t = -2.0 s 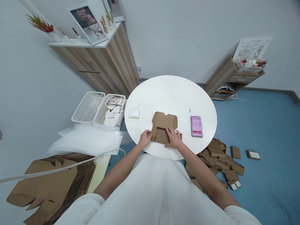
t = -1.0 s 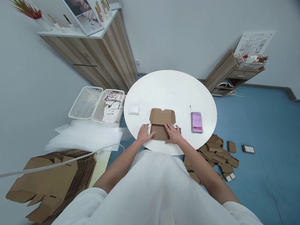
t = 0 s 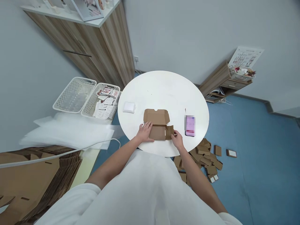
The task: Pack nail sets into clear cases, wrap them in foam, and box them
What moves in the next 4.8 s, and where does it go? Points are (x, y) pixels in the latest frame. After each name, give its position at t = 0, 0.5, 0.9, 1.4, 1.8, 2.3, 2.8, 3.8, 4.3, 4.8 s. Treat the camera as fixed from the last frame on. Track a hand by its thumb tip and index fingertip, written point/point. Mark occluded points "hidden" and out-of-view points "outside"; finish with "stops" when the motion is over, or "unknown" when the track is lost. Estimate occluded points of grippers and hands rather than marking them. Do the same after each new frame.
brown cardboard mailer box: (157, 125) (156, 124) (158, 124) (159, 123) (161, 123) (163, 122) stops
white foam-wrapped packet: (129, 108) (129, 108) (129, 108) (129, 108) (129, 108) (129, 108) (129, 108) (129, 109) (150, 118) (164, 128)
left hand: (154, 141)/(154, 124) (154, 141)/(153, 124) (154, 139)/(150, 123) (148, 133)/(148, 131) (149, 132)/(149, 130) (151, 133)/(151, 129) (147, 131)/(146, 127) (128, 114)/(128, 111) (148, 124)/(146, 118) (160, 134)/(160, 128)
right hand: (172, 135)/(171, 131) (164, 136)/(165, 131) (167, 133)/(168, 132) (168, 134)/(170, 133) (168, 133)/(170, 132) (172, 135)/(170, 133) (175, 133)/(177, 130) (134, 113)/(136, 112) (156, 123)/(158, 123) (167, 131)/(166, 129)

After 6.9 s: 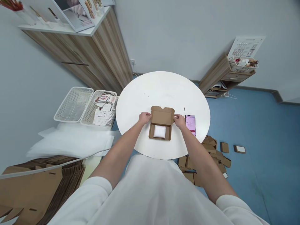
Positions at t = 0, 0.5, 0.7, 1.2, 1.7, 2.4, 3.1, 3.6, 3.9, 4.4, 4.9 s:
brown cardboard mailer box: (161, 123) (162, 121) (161, 123) (160, 127) (160, 131) (159, 133) (159, 133) (160, 132) (161, 131) (160, 128) (160, 129)
left hand: (151, 117)/(151, 116) (151, 118)/(149, 117) (150, 121)/(150, 118) (150, 125)/(151, 118) (147, 129)/(152, 124) (147, 130)/(148, 126) (149, 135)/(150, 130) (150, 129)/(150, 131) (152, 125)/(151, 132) (152, 130)/(151, 121) (151, 129)/(151, 122)
right hand: (175, 118)/(174, 116) (175, 120)/(174, 118) (173, 123)/(173, 120) (172, 128)/(172, 120) (173, 134)/(170, 127) (173, 136)/(172, 133) (169, 139)/(170, 137) (172, 133)/(172, 133) (173, 128)/(172, 130) (173, 129)/(172, 126) (173, 132)/(172, 126)

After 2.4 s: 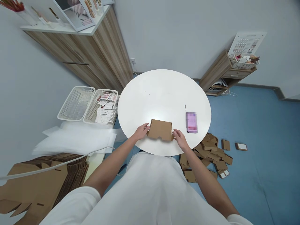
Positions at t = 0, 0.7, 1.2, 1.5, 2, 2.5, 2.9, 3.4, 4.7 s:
left hand: (149, 128)/(150, 124) (151, 133)/(151, 128) (152, 126)/(152, 128) (153, 122)/(152, 129) (153, 127)/(152, 118) (152, 126)/(152, 119) (151, 126)/(152, 117) (150, 126)/(154, 120) (151, 121)/(152, 121)
right hand: (174, 133)/(173, 130) (170, 135)/(171, 134) (173, 129)/(173, 130) (174, 125)/(173, 127) (174, 126)/(173, 123) (174, 128)/(173, 123) (174, 128)/(173, 124) (175, 126)/(173, 123) (174, 125)/(173, 126)

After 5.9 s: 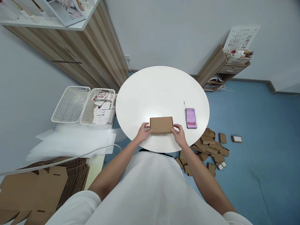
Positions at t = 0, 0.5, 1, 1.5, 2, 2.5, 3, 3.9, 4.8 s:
brown cardboard mailer box: (161, 125) (161, 131) (174, 132) (231, 142) (245, 145) hidden hidden hidden hidden
left hand: (153, 130)/(150, 124) (151, 132)/(150, 126) (167, 134)/(164, 125) (227, 143)/(221, 131) (236, 148)/(233, 139) (190, 133)/(187, 128) (166, 133)/(164, 129) (141, 139)/(136, 135) (103, 112)/(100, 109)
right hand: (173, 130)/(174, 125) (170, 135)/(172, 132) (185, 138)/(186, 134) (244, 152)/(244, 149) (249, 156)/(250, 153) (210, 134)/(209, 128) (186, 125)/(189, 121) (154, 130)/(150, 125) (108, 111)/(105, 108)

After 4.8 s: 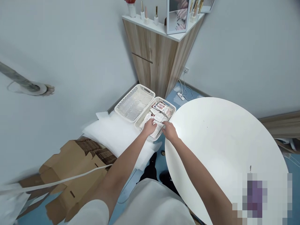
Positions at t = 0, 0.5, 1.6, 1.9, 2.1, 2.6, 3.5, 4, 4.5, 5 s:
press-on nail set card: hidden (157, 119) (162, 135) (174, 147) (180, 152) (186, 157) (180, 145) (179, 133) (179, 130) (179, 129)
left hand: (156, 125)/(155, 120) (156, 123)/(155, 117) (157, 135)/(157, 128) (171, 144)/(171, 143) (177, 148)/(176, 146) (184, 153)/(182, 150) (174, 149)/(178, 138) (173, 135)/(177, 127) (172, 132)/(177, 124) (172, 132)/(177, 124)
right hand: (163, 129)/(162, 124) (160, 122)/(159, 119) (162, 142)/(164, 137) (179, 154)/(175, 151) (186, 159)/(183, 152) (189, 166)/(191, 151) (183, 154)/(186, 142) (181, 140)/(183, 131) (180, 136)/(183, 128) (181, 136)/(183, 127)

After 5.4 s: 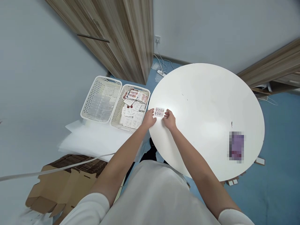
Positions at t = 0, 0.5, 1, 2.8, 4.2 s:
clear plastic case: hidden hidden hidden (113, 105) (121, 131)
left hand: (155, 118)/(154, 109) (155, 119)/(154, 109) (156, 122)/(154, 113) (111, 105)/(110, 104) (115, 134)/(113, 129)
right hand: (164, 118)/(166, 109) (164, 120)/(167, 110) (164, 121)/(168, 111) (115, 102)/(112, 98) (125, 129)/(124, 122)

